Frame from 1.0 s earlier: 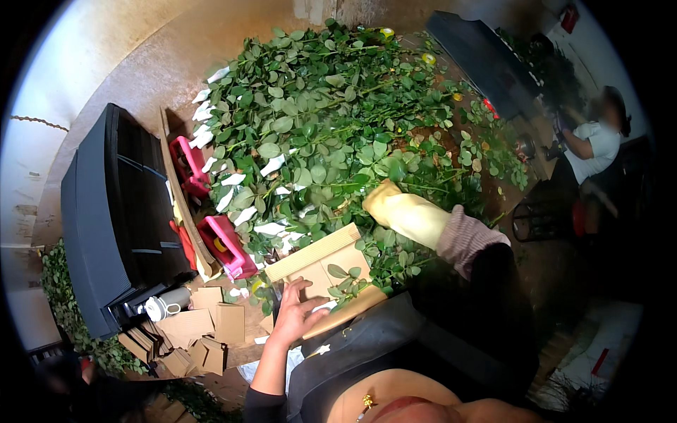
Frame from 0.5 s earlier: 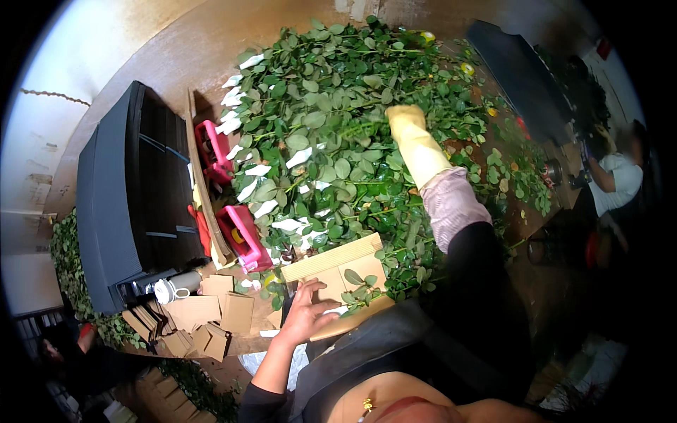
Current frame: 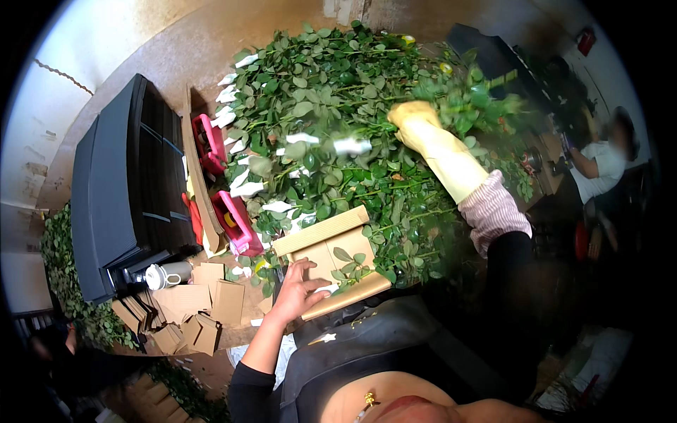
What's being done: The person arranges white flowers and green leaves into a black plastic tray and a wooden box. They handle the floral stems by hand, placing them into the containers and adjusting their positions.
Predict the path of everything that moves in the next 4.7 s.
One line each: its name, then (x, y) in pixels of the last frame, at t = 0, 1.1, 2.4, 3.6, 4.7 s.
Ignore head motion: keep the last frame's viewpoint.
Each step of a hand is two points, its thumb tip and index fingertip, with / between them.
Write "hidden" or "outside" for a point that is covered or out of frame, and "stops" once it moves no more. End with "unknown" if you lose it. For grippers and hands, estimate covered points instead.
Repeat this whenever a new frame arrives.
white rose with leafy stem: (428, 114) (382, 141) hidden hidden hidden
white rose with leafy stem: hidden hidden (467, 161) (386, 257) (375, 255)
left hand: (327, 296)/(327, 284) (326, 293)/(326, 280) (318, 282)/(317, 275) (320, 282)/(311, 256) (319, 272)/(303, 250)
right hand: (407, 128)/(396, 115) (392, 137)/(371, 127) (487, 133)/(484, 122) (392, 258)/(387, 254) (401, 238)/(401, 233)

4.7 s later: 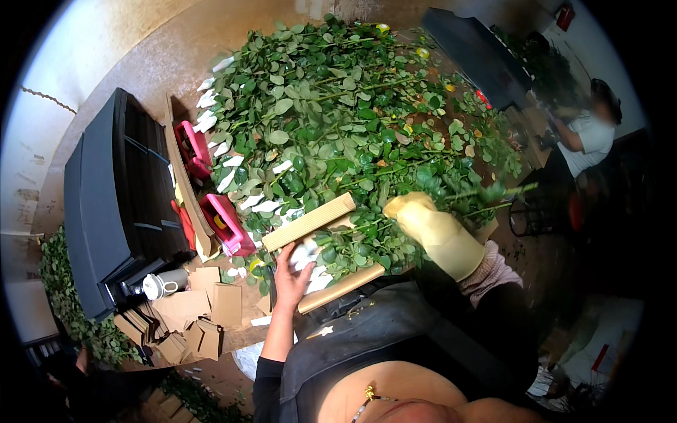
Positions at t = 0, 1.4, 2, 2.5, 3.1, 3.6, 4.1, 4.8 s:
white rose with leafy stem: (402, 215) (381, 224) (381, 224) (381, 224) (381, 224) hidden hidden hidden
white rose with leafy stem: hidden (338, 145) (330, 127) (353, 105) (364, 210) (359, 218) (363, 218) (359, 224)
left hand: (312, 265)/(295, 244) (315, 269)/(302, 248) (316, 268)/(302, 248) (316, 263)/(302, 243) (318, 254)/(301, 237) (319, 253)/(303, 236) (299, 242)/(299, 243) (292, 247)/(295, 253)
right hand: (391, 224)/(390, 218) (362, 150)/(352, 144) (344, 137)/(343, 133) (389, 99)/(370, 91) (417, 207)/(398, 187) (330, 238)/(329, 226) stops

